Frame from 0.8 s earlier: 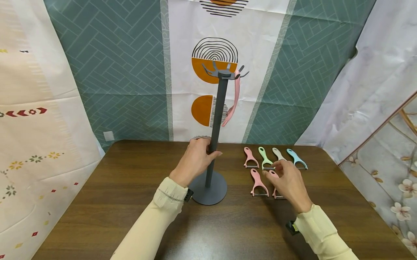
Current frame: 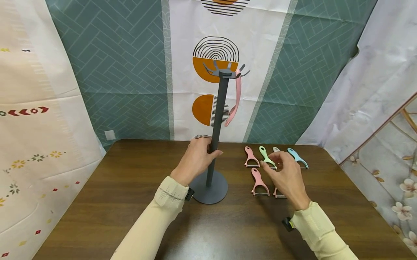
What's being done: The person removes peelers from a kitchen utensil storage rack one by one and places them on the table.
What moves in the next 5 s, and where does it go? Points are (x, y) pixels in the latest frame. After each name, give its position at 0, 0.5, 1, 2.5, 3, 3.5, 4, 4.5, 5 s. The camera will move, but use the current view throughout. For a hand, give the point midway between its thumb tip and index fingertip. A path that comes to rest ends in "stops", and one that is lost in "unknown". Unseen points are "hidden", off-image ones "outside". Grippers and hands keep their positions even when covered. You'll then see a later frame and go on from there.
right hand: (264, 161) (260, 157) (256, 153) (245, 141) (243, 137) (240, 133) (238, 129) (234, 125) (233, 121)

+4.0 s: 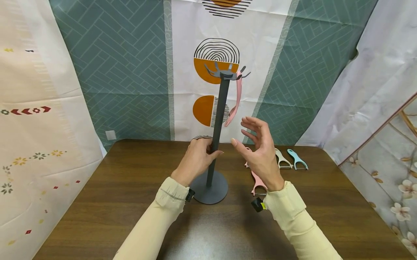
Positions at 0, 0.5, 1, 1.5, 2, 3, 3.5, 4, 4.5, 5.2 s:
pink peeler: (238, 102) (238, 102) (238, 102) (238, 102) (238, 102) (239, 101) (240, 100) (244, 96) (248, 93) (254, 99)
right hand: (238, 130) (235, 126) (234, 122) (231, 119) (228, 116) (227, 114) (229, 113) (232, 110) (235, 107) (241, 112)

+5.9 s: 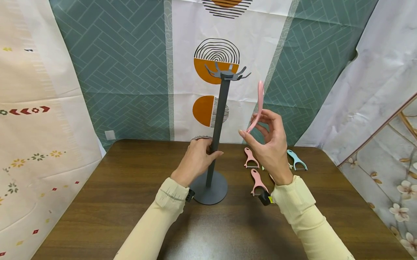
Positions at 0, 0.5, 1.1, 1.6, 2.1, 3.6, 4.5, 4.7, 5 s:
pink peeler: (260, 109) (265, 115) (267, 119) (270, 121) (273, 125) (284, 135) (291, 140) (292, 142) (293, 144)
right hand: (248, 122) (253, 126) (257, 130) (259, 132) (263, 135) (274, 144) (281, 150) (282, 152) (283, 153)

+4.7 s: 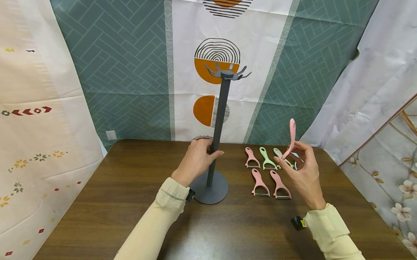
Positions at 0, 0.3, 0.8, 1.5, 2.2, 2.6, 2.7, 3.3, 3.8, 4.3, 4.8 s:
pink peeler: (293, 142) (293, 144) (298, 147) (301, 152) (304, 156) (306, 158) (306, 159) (306, 164) (305, 168) (304, 174) (303, 178)
right hand: (283, 151) (284, 153) (288, 157) (293, 162) (296, 165) (298, 168) (299, 168) (300, 173) (299, 177) (298, 182) (299, 187)

